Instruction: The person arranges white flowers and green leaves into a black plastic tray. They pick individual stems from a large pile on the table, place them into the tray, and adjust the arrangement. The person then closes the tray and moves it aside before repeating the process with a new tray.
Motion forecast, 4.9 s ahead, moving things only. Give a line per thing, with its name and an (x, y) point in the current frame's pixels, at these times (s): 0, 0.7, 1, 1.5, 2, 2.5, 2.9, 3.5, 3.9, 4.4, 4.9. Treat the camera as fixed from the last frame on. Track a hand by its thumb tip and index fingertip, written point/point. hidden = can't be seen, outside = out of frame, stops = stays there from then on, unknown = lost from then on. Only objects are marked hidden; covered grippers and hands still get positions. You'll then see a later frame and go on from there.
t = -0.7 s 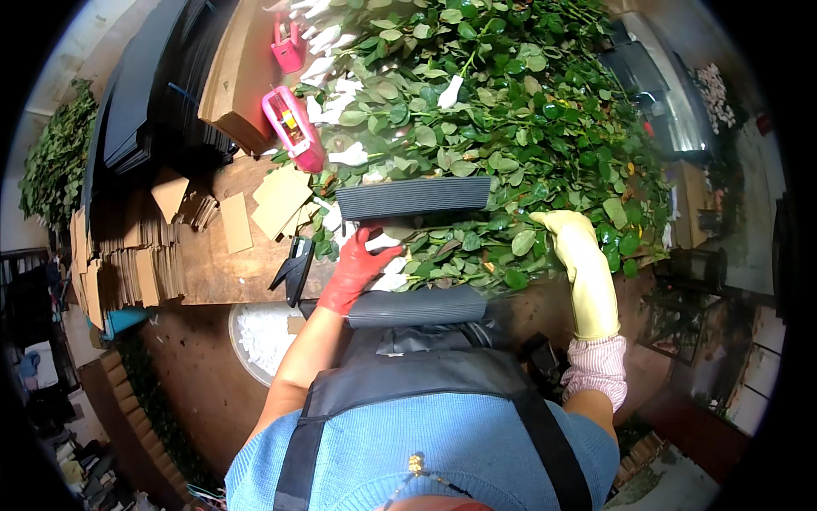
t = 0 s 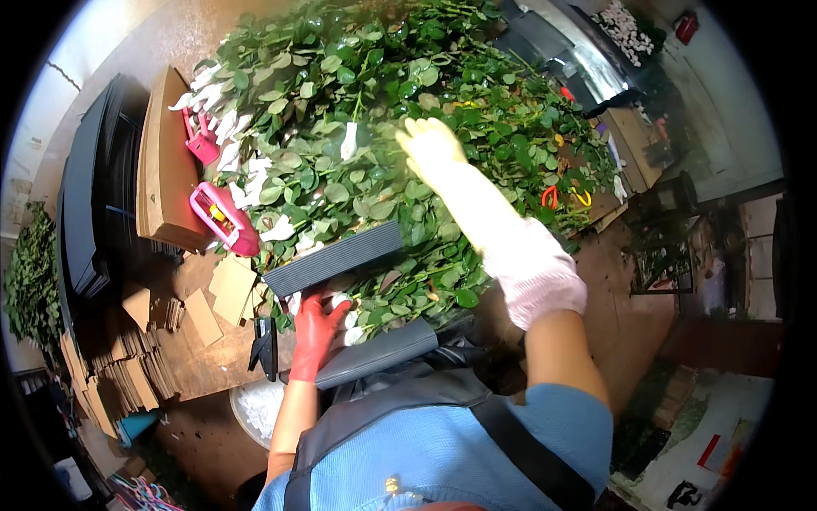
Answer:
leafy rose stem: hidden (391, 279) (397, 274) (348, 293) (336, 290) (321, 306) stops
white mesh bud sleeve: hidden (337, 307) (342, 276) (335, 285) (327, 294) (320, 311) (298, 334) (295, 357) hidden hidden hidden
left hand: (347, 305)/(327, 290) (352, 308)/(343, 292) (354, 300)/(339, 286) (338, 284)/(334, 286) (333, 294)/(325, 290) (329, 310)/(317, 308) (306, 329)/(302, 324) (301, 351)/(301, 347) (335, 342)/(331, 333) (334, 347)/(308, 315) (364, 338)/(332, 294)
right hand: (412, 148)/(405, 138) (503, 220)/(491, 208) (485, 225)/(469, 201) (372, 278)/(370, 253) (375, 273)/(373, 247) (373, 291)/(378, 264) (377, 306)/(378, 268) (365, 312)/(363, 289) (382, 324)/(388, 319) (395, 328)/(400, 318) (366, 313)/(376, 307)

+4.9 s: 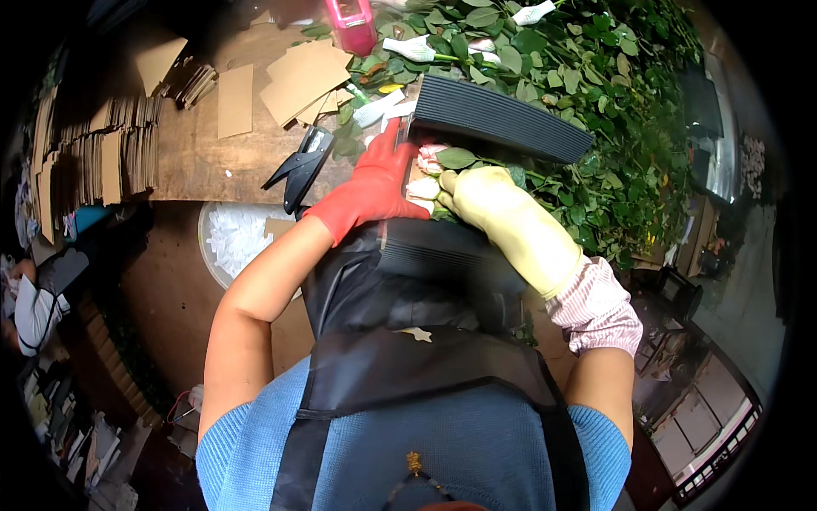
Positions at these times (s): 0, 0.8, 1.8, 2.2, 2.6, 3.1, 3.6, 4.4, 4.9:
leafy rose stem: (454, 160) (454, 160) (451, 145) (450, 148) (442, 149) (434, 150) (449, 151) (449, 151) hidden
left hand: (423, 214)/(415, 147) (438, 185)/(425, 152) (441, 163)/(419, 132) (437, 158)/(423, 132) (432, 159)/(420, 133) (430, 158)/(405, 125) (332, 170)/(330, 152) unknown
right hand: (440, 189)/(449, 188) (445, 177)/(454, 170) (450, 168)/(454, 157) (447, 153)/(456, 150) (435, 158)/(433, 150) (446, 167)/(442, 156) (447, 206)/(445, 200) (513, 209)/(486, 152) (527, 203)/(524, 200)

